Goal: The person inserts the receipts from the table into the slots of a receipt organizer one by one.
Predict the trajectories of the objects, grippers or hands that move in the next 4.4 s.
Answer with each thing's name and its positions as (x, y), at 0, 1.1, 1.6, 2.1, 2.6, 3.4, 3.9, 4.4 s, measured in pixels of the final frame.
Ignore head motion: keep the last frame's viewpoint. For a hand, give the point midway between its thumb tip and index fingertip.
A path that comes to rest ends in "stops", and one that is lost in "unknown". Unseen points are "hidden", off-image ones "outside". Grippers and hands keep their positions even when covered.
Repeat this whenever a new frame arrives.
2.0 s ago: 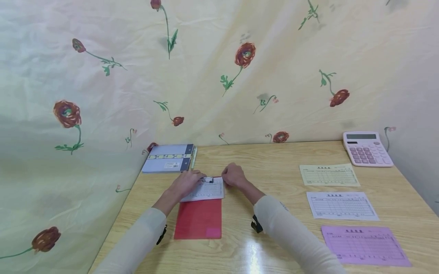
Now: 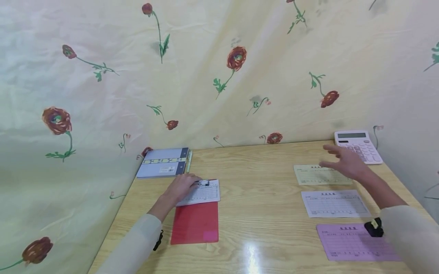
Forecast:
pale yellow receipt: (322, 175) (322, 175) (322, 175) (323, 172) (305, 165) (247, 183) (222, 199) (205, 199)
right hand: (329, 156) (352, 167) (353, 168) (353, 165) (333, 154) (271, 169) (244, 183) (229, 185)

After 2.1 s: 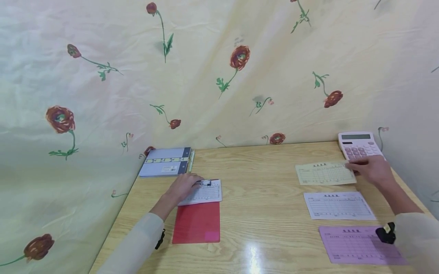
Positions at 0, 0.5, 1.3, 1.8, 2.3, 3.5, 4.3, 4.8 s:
pale yellow receipt: (326, 173) (308, 165) (250, 183) (224, 199) (207, 199) (200, 198) stops
right hand: (357, 165) (337, 154) (274, 169) (246, 183) (232, 185) (226, 188) stops

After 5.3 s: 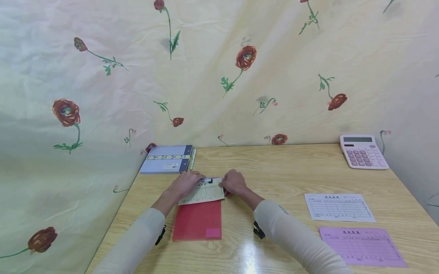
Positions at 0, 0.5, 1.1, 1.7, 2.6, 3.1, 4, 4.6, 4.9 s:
right hand: (228, 187) (228, 186) (228, 186) (229, 187) (240, 168) (268, 162) (335, 176) (364, 191) (366, 195)

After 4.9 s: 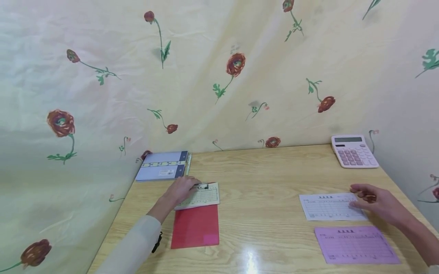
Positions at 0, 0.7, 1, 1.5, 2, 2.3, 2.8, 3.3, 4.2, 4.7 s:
white receipt: (333, 206) (333, 206) (332, 204) (332, 203) (326, 194) (311, 188) (274, 188) (235, 197) (205, 203) (200, 202)
right hand: (358, 195) (357, 196) (358, 197) (361, 194) (356, 185) (341, 178) (299, 174) (256, 181) (228, 188) (224, 190)

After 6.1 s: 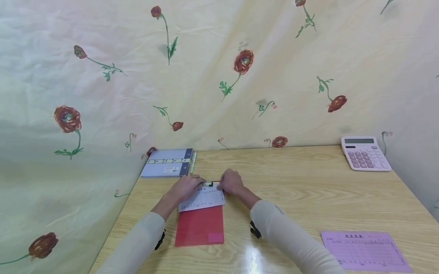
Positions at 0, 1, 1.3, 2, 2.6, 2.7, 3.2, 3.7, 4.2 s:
right hand: (226, 187) (227, 187) (228, 187) (228, 187) (243, 185) (246, 184) (268, 183) (302, 191) (349, 207)

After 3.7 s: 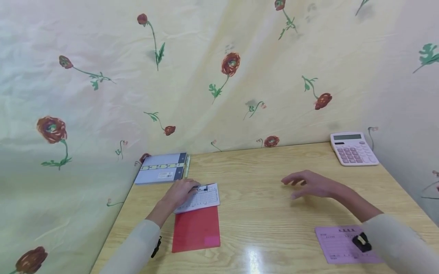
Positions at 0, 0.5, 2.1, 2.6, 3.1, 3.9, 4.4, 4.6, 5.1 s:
pink receipt: (346, 245) (346, 245) hidden hidden (346, 225) (303, 205) (263, 188) (249, 188) (220, 198)
right hand: (293, 188) (339, 201) unknown

